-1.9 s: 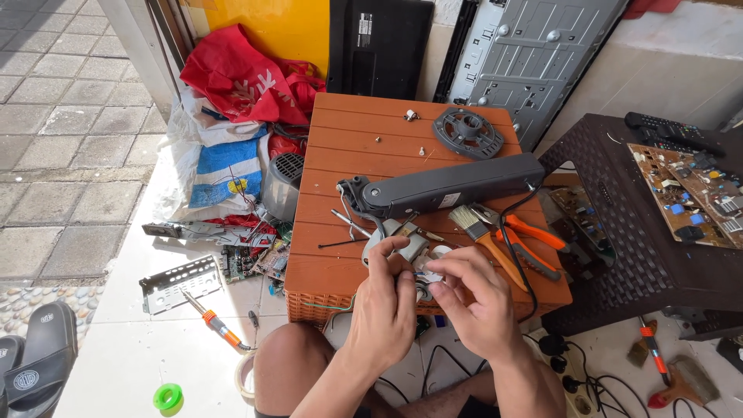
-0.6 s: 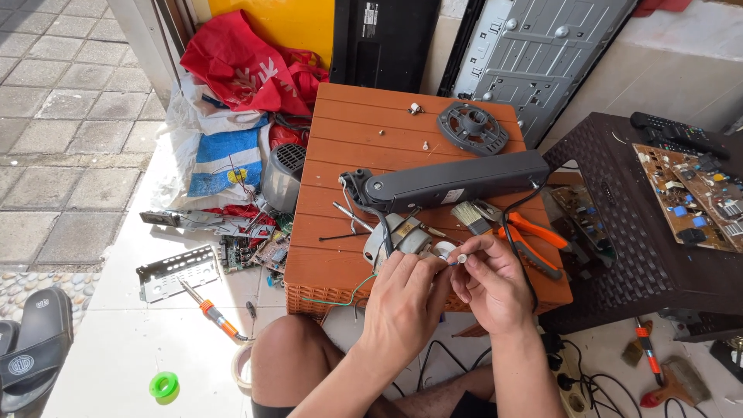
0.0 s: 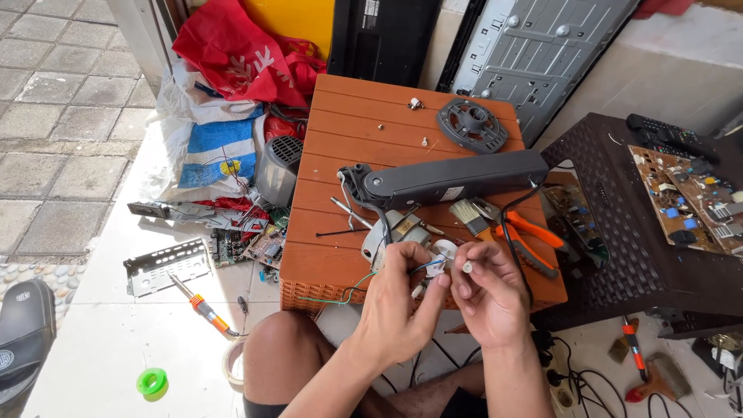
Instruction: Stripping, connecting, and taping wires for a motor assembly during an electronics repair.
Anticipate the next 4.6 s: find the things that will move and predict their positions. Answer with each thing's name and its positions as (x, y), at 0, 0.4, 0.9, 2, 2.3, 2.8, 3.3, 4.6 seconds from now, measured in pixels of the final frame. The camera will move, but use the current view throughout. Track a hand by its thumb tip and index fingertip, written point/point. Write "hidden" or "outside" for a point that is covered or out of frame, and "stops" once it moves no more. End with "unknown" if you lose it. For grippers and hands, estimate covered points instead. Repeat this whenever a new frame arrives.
orange-handled pliers: (517, 229) (517, 229) (517, 229) (574, 265) (504, 318) (464, 317) (465, 316) (460, 320)
small white wire connector cap: (468, 267) (447, 274) (456, 281) hidden hidden hidden hidden hidden
thin blue wire: (425, 266) (425, 278) (433, 285) (389, 269) (407, 285) (426, 303) stops
left hand: (441, 281)/(423, 258) (445, 287)/(446, 265) (453, 291)/(453, 277) (423, 262)/(421, 247) (441, 279)/(438, 262) (446, 285)/(445, 272) (449, 287)/(447, 275) (449, 286)/(453, 270)
right hand: (475, 268)/(474, 255) (457, 273)/(459, 260) (479, 271)/(477, 258) (591, 283)/(578, 285) (501, 349)/(487, 317) (461, 351)/(448, 313) (459, 343)/(446, 315) (473, 346)/(456, 344)

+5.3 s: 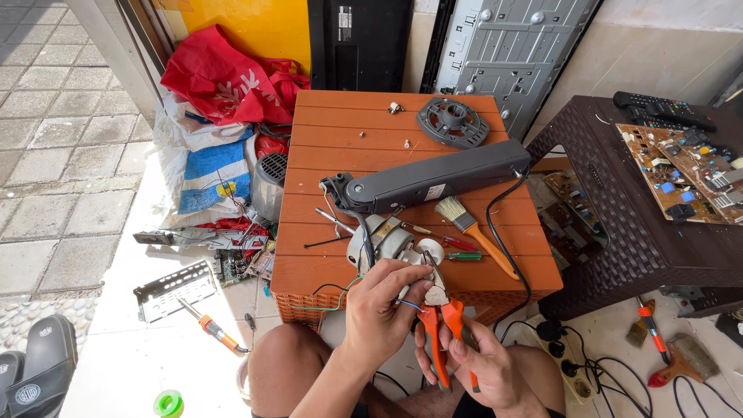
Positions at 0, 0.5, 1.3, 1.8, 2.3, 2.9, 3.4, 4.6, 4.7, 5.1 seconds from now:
orange-handled pliers: (442, 317) (440, 314) (439, 316) (500, 278) (521, 238) stops
thin blue wire: (410, 304) (409, 304) (408, 307) (399, 304) (415, 297) (408, 287) hidden hidden hidden hidden
left hand: (425, 285)/(427, 271) (420, 285)/(425, 270) (420, 283)/(424, 270) (412, 279)/(415, 266) (423, 275)/(421, 261) (423, 292)/(413, 253) (426, 283)/(423, 278) stops
right hand: (454, 343)/(444, 344) (455, 342)/(437, 337) (445, 341)/(431, 336) (501, 302)/(488, 278) (521, 251)/(532, 233) (447, 272)/(446, 258) (444, 280)/(442, 264) (467, 281)/(453, 275) (465, 276)/(447, 273) (431, 285)/(434, 282)

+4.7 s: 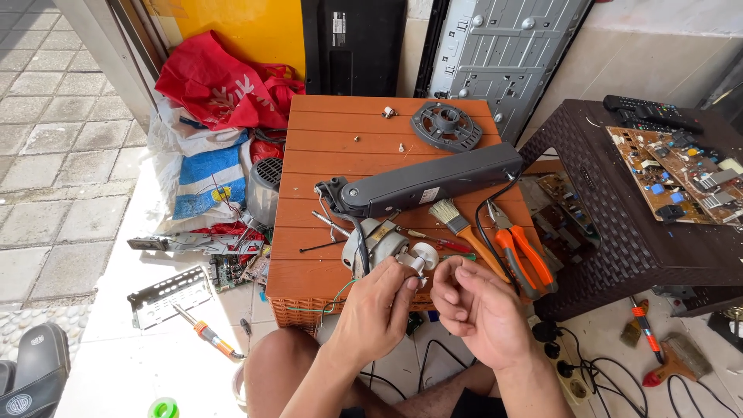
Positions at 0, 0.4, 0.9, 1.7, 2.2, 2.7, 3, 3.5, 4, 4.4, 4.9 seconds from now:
small white wire connector cap: hidden hidden hidden hidden (481, 282) (465, 280) (456, 278) (441, 276) (447, 275) (449, 270) (443, 273)
thin blue wire: hidden hidden hidden hidden hidden hidden (425, 291) (414, 278) (433, 282) hidden hidden
left hand: (412, 284)/(415, 283) (415, 281)/(416, 283) (412, 277)/(417, 274) (417, 282)/(420, 282) (415, 277)/(418, 277) (433, 294)/(433, 271) (432, 300)/(439, 285) (411, 294)/(413, 274) (431, 289)/(428, 280) (428, 289)/(423, 284) (427, 289)/(422, 283)
right hand: (458, 275)/(440, 273) (424, 285)/(427, 282) (454, 270)/(447, 286) (456, 265)/(449, 288) (483, 269)/(482, 246) (442, 286)/(458, 227) (443, 296)/(455, 219) (449, 281)/(440, 275) (455, 276)/(449, 267) (457, 271)/(451, 262) (452, 275)/(447, 264)

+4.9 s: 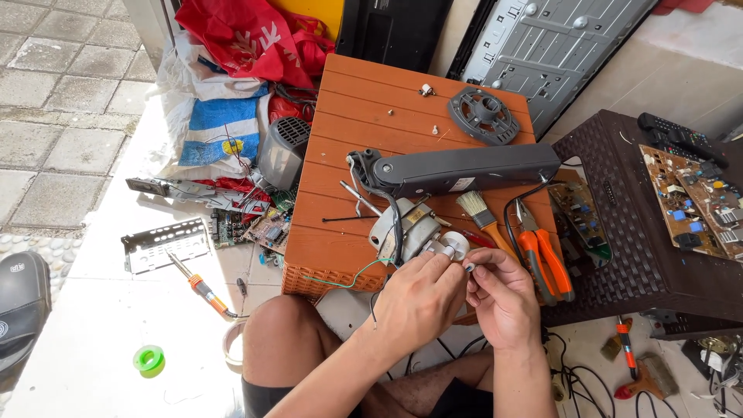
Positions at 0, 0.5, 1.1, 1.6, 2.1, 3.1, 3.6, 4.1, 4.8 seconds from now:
orange-handled pliers: (536, 243) (536, 243) (536, 243) (536, 243) (536, 243) (583, 254) (478, 302) (470, 303) (460, 307)
left hand: (465, 283)/(462, 275) (463, 278)/(466, 271) (463, 285)/(467, 274) (469, 285)/(469, 274) (467, 286)/(472, 270) (454, 260)/(452, 261) (453, 261)/(455, 262) (455, 262)/(456, 264) (464, 264)/(462, 266)
right hand: (479, 271)/(476, 259) (479, 270)/(472, 264) (481, 263)/(468, 261) (485, 259)/(472, 258) (478, 259)/(468, 265) (571, 269)/(570, 257) (468, 327)/(462, 301) (457, 325)/(451, 304) (445, 343)/(434, 310)

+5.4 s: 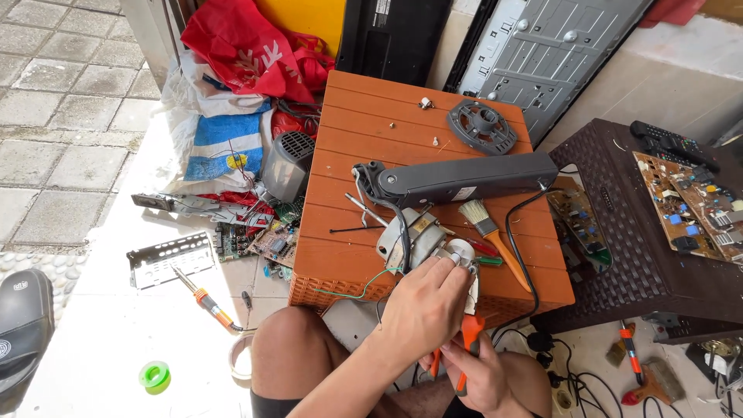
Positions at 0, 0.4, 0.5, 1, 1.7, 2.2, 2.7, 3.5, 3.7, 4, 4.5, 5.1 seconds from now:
orange-handled pliers: (467, 322) (479, 316) (500, 314) (545, 262) (536, 260) stops
small white wire connector cap: hidden (473, 265) (475, 267) (460, 273) (465, 283) (478, 275) (481, 276) (435, 305) stops
thin blue wire: hidden hidden hidden (445, 274) (451, 284) (450, 280) (448, 285) (403, 309) stops
black capacitor with black lead wires: hidden hidden hidden hidden hidden (436, 311) (436, 306) (441, 327) (435, 331) (450, 345) hidden hidden
left hand: (465, 283)/(468, 278) (462, 275)/(463, 272) (462, 276)/(465, 270) (463, 283)/(466, 279) (477, 293)/(481, 287) (403, 307)/(402, 285) (387, 291)/(393, 274) (439, 356)/(428, 350) (436, 359)/(435, 353) (434, 364)/(434, 358) (469, 394)/(470, 388) (473, 408)/(474, 403)
right hand: (446, 345)/(437, 332) (472, 344)/(464, 309) (490, 340)/(485, 298) (541, 283)/(559, 253) (486, 293)/(478, 290) (495, 282)/(484, 288) (494, 281)/(482, 288) (453, 352)/(447, 346) (450, 344)/(447, 348) (464, 341)/(461, 330) (470, 358)/(473, 387) (476, 374)/(474, 394)

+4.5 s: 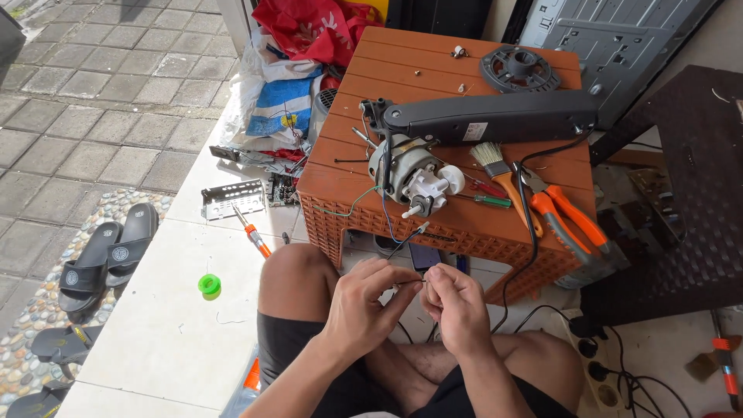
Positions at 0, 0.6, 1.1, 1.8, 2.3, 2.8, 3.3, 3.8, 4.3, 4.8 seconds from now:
small white wire connector cap: (421, 229) (421, 229) (421, 229) (401, 237) (401, 229) (401, 221) (402, 213) stops
thin blue wire: (396, 237) (396, 237) (396, 237) (380, 233) (375, 223) (369, 211) stops
thin green wire: (352, 211) (352, 211) (352, 211) (352, 211) (366, 209) (382, 206) (372, 207) (373, 212) stops
black capacitor with black lead wires: hidden hidden (393, 265) (372, 258) (342, 277) (318, 253) (330, 243) (334, 243) (384, 270) (390, 270)
left hand: (414, 291)/(415, 283) (413, 300)/(412, 294) (393, 280)/(389, 277) (358, 268)/(360, 263) (305, 249)/(314, 244) (328, 237)/(331, 230) (355, 231)/(357, 221) (360, 232)/(364, 230) (376, 252)/(377, 249) (378, 251)/(381, 242)
right hand: (436, 273)/(435, 300) (434, 283)/(431, 303) (409, 266)/(412, 275) (382, 239)/(383, 240) (326, 216)/(312, 201) (359, 232)/(353, 221) (376, 233)/(374, 227) (373, 236)/(371, 226) (387, 247)/(381, 243) (396, 252)/(388, 230)

